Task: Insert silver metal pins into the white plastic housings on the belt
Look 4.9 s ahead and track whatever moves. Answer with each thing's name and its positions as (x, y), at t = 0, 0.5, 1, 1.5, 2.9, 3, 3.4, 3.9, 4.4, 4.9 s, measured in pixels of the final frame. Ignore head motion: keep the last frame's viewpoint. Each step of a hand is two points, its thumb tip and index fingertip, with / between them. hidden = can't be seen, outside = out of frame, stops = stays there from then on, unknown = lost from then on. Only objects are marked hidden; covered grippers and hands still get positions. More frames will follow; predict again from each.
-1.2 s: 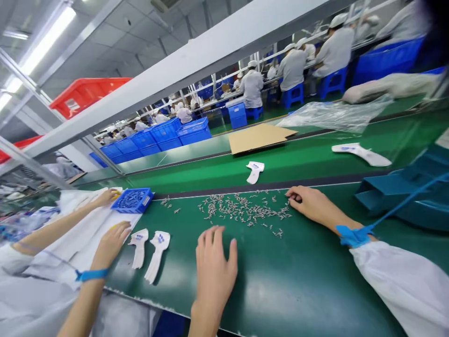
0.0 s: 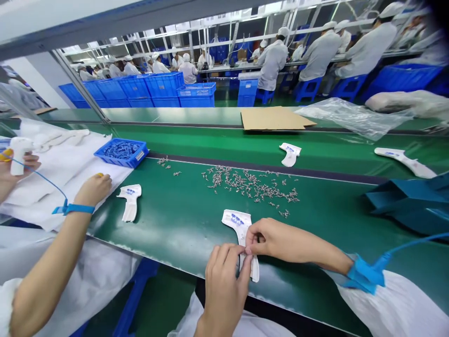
white plastic housing: (242, 234) (234, 236) (234, 235) (233, 233) (243, 222) (242, 217) (279, 153) (328, 142) stops
white plastic housing: (130, 199) (130, 199) (130, 199) (130, 199) (130, 199) (130, 199) (130, 199) (185, 209) (244, 219) (248, 214)
left hand: (243, 255)/(247, 254) (250, 260)/(243, 241) (251, 264)/(242, 239) (250, 264)/(243, 239) (247, 251)/(241, 233) (247, 246)/(242, 231) (209, 231)/(210, 218) (189, 237)/(192, 226) (241, 257)/(252, 246) (244, 243)/(251, 246)
right hand: (249, 249)/(251, 257) (243, 241)/(251, 253) (244, 244)/(252, 255) (249, 242)/(252, 249) (254, 236)/(253, 237) (249, 240)/(250, 238) (279, 163)/(282, 164) (274, 195)/(270, 194) (279, 204)/(277, 207) (247, 239)/(249, 251)

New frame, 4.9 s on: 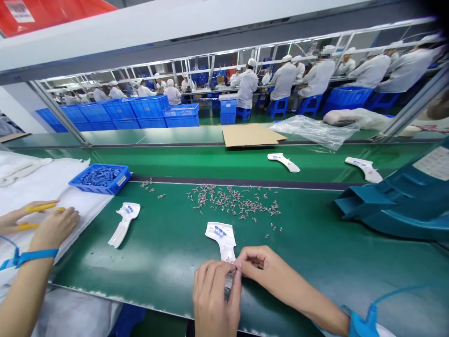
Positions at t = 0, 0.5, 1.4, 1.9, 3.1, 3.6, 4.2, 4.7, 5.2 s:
white plastic housing: (225, 242) (217, 247) (207, 249) (207, 246) (268, 161) (277, 168) stops
white plastic housing: (126, 221) (126, 221) (126, 221) (126, 221) (125, 218) (192, 241) (228, 247) (219, 247) (216, 245)
left hand: (230, 271)/(237, 273) (231, 277)/(238, 277) (232, 284)/(230, 255) (231, 282)/(230, 254) (138, 238)/(134, 229) (204, 285)/(210, 269) (228, 276)/(225, 248) (236, 281)/(230, 249) (235, 280)/(229, 249)
right hand: (232, 265)/(236, 279) (233, 271)/(234, 274) (231, 261)/(233, 268) (233, 260)/(235, 263) (270, 160)/(269, 159) (271, 246)/(263, 242) (246, 262)/(247, 272) (235, 258)/(238, 264) (252, 236)/(250, 239)

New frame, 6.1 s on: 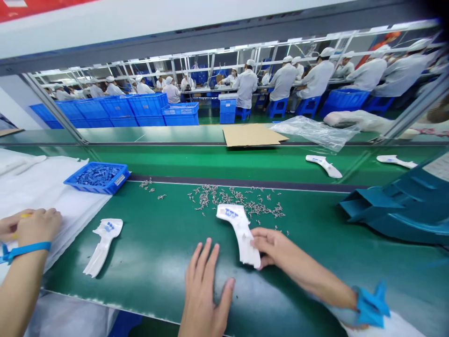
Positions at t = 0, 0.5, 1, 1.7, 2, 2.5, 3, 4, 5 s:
white plastic housing: (241, 229) (251, 164) (393, 167) stops
white plastic housing: (105, 243) (108, 241) (205, 249) (250, 252) (246, 250) (242, 252) (241, 253) (237, 255) (255, 166)
left hand: (221, 275)/(217, 245) (126, 266)/(114, 252) (206, 290)/(210, 272) (243, 289)/(248, 264) (245, 281)/(246, 262) (238, 284)/(246, 281) (243, 282)/(242, 265) (248, 284)/(240, 256) (82, 204)/(99, 218)
right hand: (244, 239)/(243, 243) (253, 161)/(253, 161) (285, 234)/(278, 228) (267, 250)/(264, 253) (246, 268)/(246, 273) (239, 273)/(243, 283) (244, 262)/(247, 274) (246, 262)/(249, 260) (262, 169)/(258, 169)

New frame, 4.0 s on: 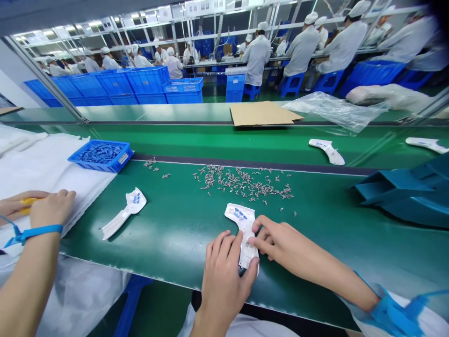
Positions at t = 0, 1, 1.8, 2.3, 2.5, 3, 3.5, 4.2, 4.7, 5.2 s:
white plastic housing: (246, 230) (267, 143) (358, 147) stops
white plastic housing: (128, 211) (128, 211) (150, 212) (262, 232) (272, 233) (275, 232) (274, 234) (262, 235) (259, 233) (258, 232)
left hand: (250, 257)/(244, 233) (80, 176)/(100, 192) (160, 232)/(154, 220) (252, 266)/(267, 255) (262, 261)/(268, 251) (257, 257)/(261, 260) (250, 256)/(258, 258) (263, 270)/(257, 243) stops
right hand: (250, 238)/(253, 237) (271, 148)/(266, 148) (301, 210)/(293, 213) (302, 212)/(292, 209) (294, 227)/(284, 221) (272, 257)/(261, 256) (256, 247)/(257, 258) (259, 245)/(263, 257) (262, 249)/(262, 260) (261, 248)/(264, 255)

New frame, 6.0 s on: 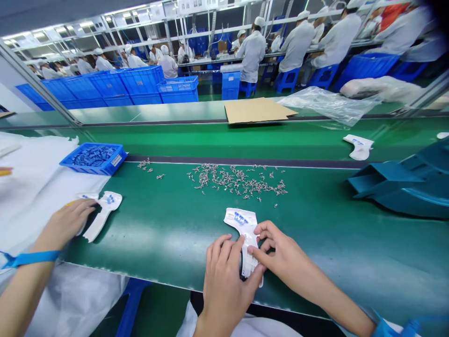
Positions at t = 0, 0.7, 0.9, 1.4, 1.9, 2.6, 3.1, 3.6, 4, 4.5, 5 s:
white plastic housing: (247, 233) hidden (302, 141) (297, 128) (314, 140) stops
white plastic housing: (105, 212) (105, 212) (137, 205) (171, 220) (247, 222) (249, 233) (241, 234) (233, 232) (231, 230) (233, 229) (245, 210)
left hand: (255, 264)/(246, 239) (205, 241)/(201, 219) (159, 227)/(150, 212) (176, 242)/(178, 232) (237, 256)/(249, 247) (248, 258)/(240, 226) (262, 275)/(240, 228) (259, 271)/(241, 228) (257, 271)/(241, 228) (259, 272)/(240, 227) (241, 255)/(228, 222)
right hand: (250, 246)/(255, 238) (261, 205)/(265, 196) (268, 168)/(276, 162) (280, 155)/(273, 153) (287, 173)/(284, 177) (252, 242)/(255, 252) (247, 246)/(247, 253) (250, 248)/(249, 254) (247, 244)/(248, 246) (254, 245)/(255, 237) (250, 229)/(259, 225)

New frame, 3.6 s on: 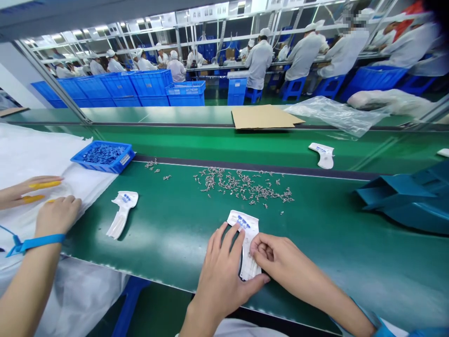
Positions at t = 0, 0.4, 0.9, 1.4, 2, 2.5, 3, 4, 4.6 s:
white plastic housing: (248, 236) (245, 233) (248, 233) (268, 214) (294, 133) (344, 141) stops
white plastic housing: (123, 211) (123, 211) (123, 211) (123, 211) (119, 209) (170, 226) (258, 235) (253, 233) (240, 230)
left hand: (265, 278)/(248, 233) (263, 278)/(248, 232) (265, 279)/(246, 232) (247, 261)/(235, 226) (143, 228)/(122, 221) (131, 219)/(139, 209) (239, 258)/(240, 249) (247, 258)/(249, 249) (253, 263)/(241, 232)
right hand: (256, 253)/(255, 260) (253, 249)/(254, 252) (260, 250)/(261, 243) (258, 234)/(265, 231) (281, 151)/(277, 151) (291, 178)/(283, 180) (290, 187)/(287, 189) (253, 243)/(254, 255) (246, 236)/(250, 244)

